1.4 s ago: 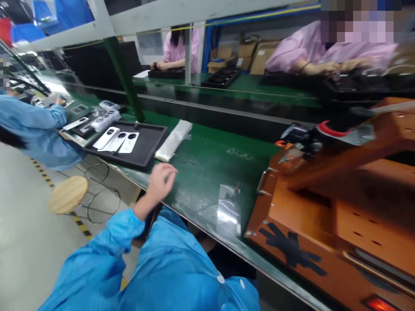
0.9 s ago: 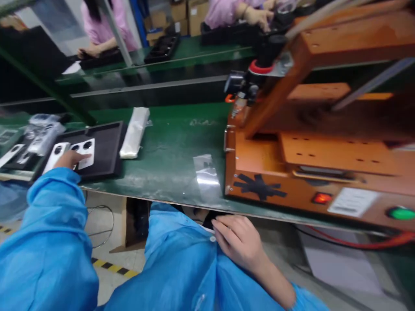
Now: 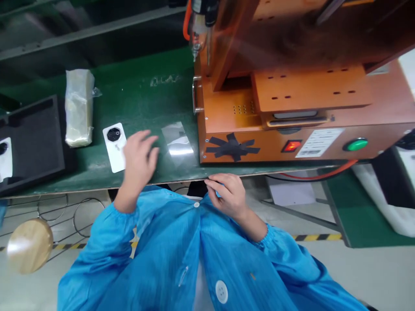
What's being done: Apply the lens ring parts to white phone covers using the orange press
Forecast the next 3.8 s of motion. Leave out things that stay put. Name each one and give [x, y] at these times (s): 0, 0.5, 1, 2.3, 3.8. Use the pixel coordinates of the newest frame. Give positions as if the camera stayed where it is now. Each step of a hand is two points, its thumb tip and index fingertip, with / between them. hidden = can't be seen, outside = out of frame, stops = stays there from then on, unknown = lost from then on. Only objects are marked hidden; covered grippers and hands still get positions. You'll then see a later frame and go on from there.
white phone cover with black lens ring: [116, 147] [116, 147] [116, 147] [128, 159] [145, 168]
small clear film piece: hidden hidden [169, 160] [149, 150] [145, 153]
left hand: [155, 147]/[153, 136] [166, 162]/[166, 158] [177, 172]/[174, 146] [144, 174]/[138, 159] [166, 187]/[154, 170]
right hand: [210, 184]/[206, 184] [172, 164]/[166, 153] [178, 175]/[172, 175] [144, 150]/[151, 155] [148, 151]/[150, 154]

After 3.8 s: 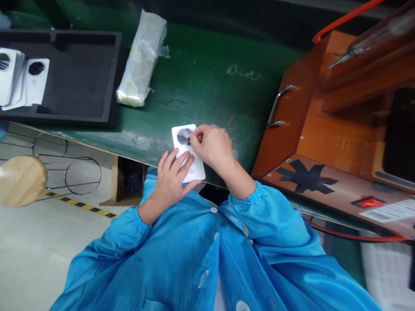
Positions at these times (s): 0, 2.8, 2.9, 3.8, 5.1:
white phone cover with black lens ring: [188, 153] [198, 141] [198, 140] outside outside
left hand: [200, 181]/[194, 159] [198, 143]/[188, 136] [198, 142]/[189, 136] [290, 207]/[290, 208] [301, 158]/[279, 101]

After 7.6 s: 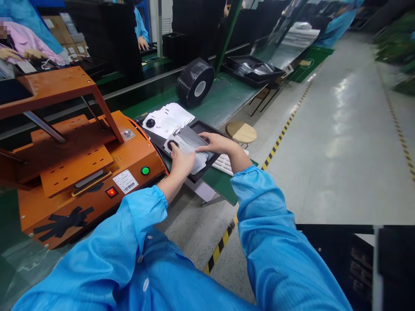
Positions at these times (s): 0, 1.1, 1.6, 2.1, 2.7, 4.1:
large stack of white phone covers: [189, 143] [190, 135] [192, 136] [190, 131] [198, 132] [199, 126]
small stack of white phone covers: hidden [206, 158] [206, 158] [206, 158] hidden [205, 142]
left hand: [192, 153]/[179, 141] [179, 153]/[185, 142] [171, 153]/[178, 149] [185, 148]/[186, 152] [189, 147]/[192, 151] [189, 146]/[190, 137]
right hand: [195, 150]/[197, 135] [194, 144]/[198, 135] [193, 144]/[199, 132] [198, 141]/[202, 131] [204, 142]/[207, 126] [203, 138]/[209, 124]

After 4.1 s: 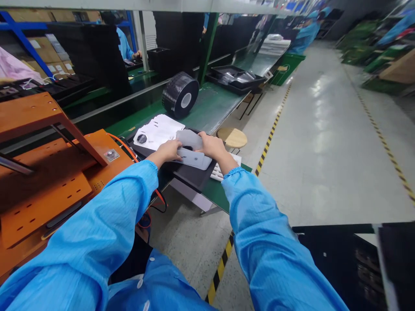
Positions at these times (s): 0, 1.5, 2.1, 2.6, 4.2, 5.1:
large stack of white phone covers: [189, 139] [181, 142] [191, 148] [198, 144] [201, 140] [199, 141]
small stack of white phone covers: [194, 159] [181, 173] stops
left hand: [180, 161]/[180, 151] [167, 167]/[174, 144] [179, 155]/[187, 135] [187, 150]/[192, 133] [190, 136]/[189, 129] [187, 127]/[189, 113]
right hand: [194, 151]/[198, 136] [185, 156]/[187, 132] [199, 155]/[200, 141] [203, 150]/[206, 138] [203, 143]/[214, 130] [199, 145]/[215, 131]

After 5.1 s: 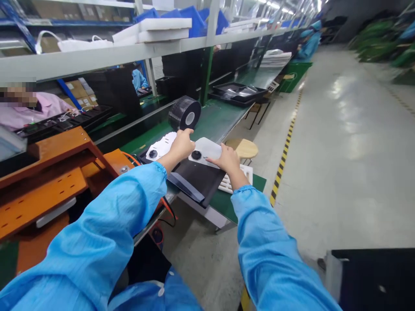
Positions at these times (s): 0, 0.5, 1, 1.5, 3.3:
white phone cover with black lens ring: [56, 213] [56, 213] [56, 213] [56, 213] [58, 222]
small stack of white phone covers: [186, 187] [176, 179] [193, 173] [202, 163] hidden
left hand: [192, 142]/[193, 130] [138, 302]/[155, 298] [85, 293]/[94, 283] [95, 289]/[102, 280] [56, 287]/[54, 267]
right hand: [206, 157]/[222, 143] [183, 190]/[182, 178] [199, 171]/[200, 162] [207, 164]/[211, 156] [92, 205]/[100, 208]

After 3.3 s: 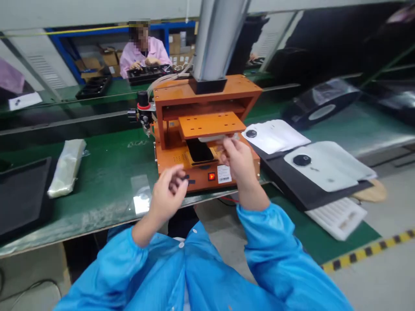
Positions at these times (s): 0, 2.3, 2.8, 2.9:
white phone cover with black lens ring: [215, 137] [315, 164] stops
right hand: [225, 139]/[219, 147] [319, 155]/[362, 155] [333, 160]/[352, 163] [332, 163]/[349, 167]

